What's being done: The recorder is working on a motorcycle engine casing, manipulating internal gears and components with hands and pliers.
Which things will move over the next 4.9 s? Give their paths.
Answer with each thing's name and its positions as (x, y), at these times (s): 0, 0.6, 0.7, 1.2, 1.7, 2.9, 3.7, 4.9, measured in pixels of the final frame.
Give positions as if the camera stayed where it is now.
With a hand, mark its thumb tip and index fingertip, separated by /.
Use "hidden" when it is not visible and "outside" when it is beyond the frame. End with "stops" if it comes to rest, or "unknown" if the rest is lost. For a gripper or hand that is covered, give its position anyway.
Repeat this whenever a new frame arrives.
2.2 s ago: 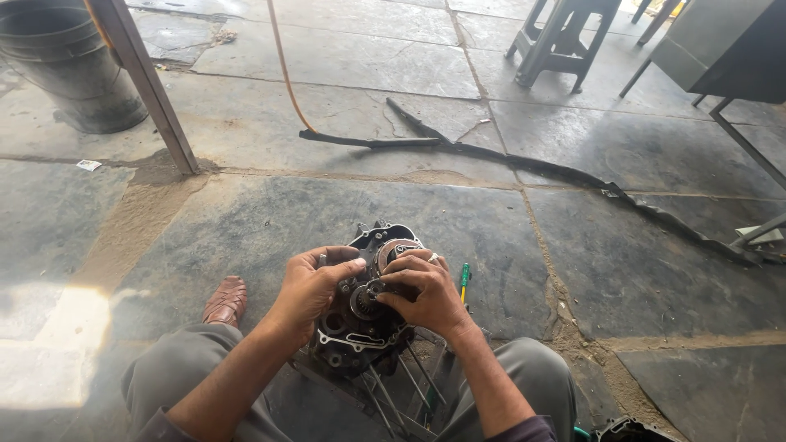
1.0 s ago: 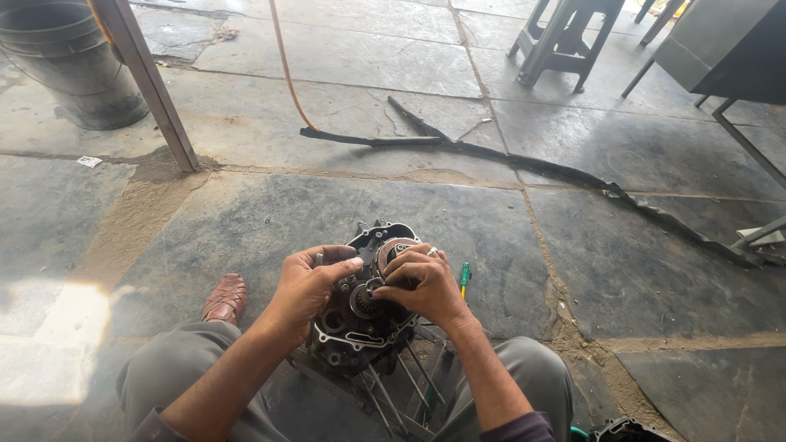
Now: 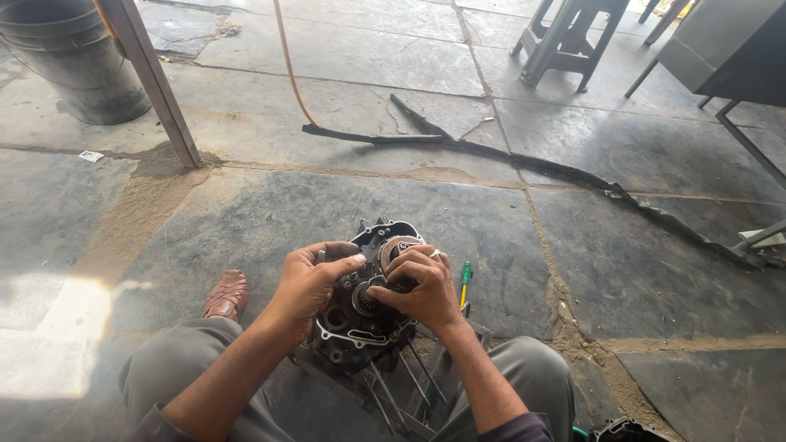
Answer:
right hand: (372, 293)/(392, 287) (379, 295)/(393, 287) (375, 295)/(392, 287) (381, 297)/(393, 287) (378, 297)/(392, 290) (386, 293)/(403, 285) (391, 294)/(406, 286) (537, 352)/(536, 335)

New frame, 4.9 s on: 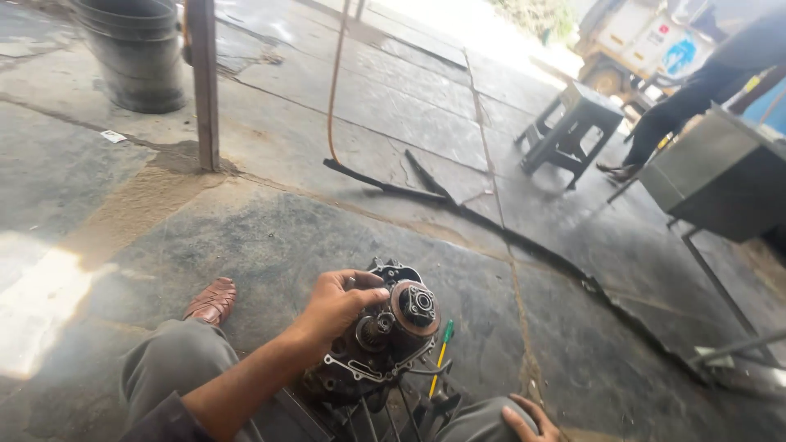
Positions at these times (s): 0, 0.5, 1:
right hand: (510, 416)/(512, 398) (558, 434)/(519, 330) (658, 395)/(614, 379)

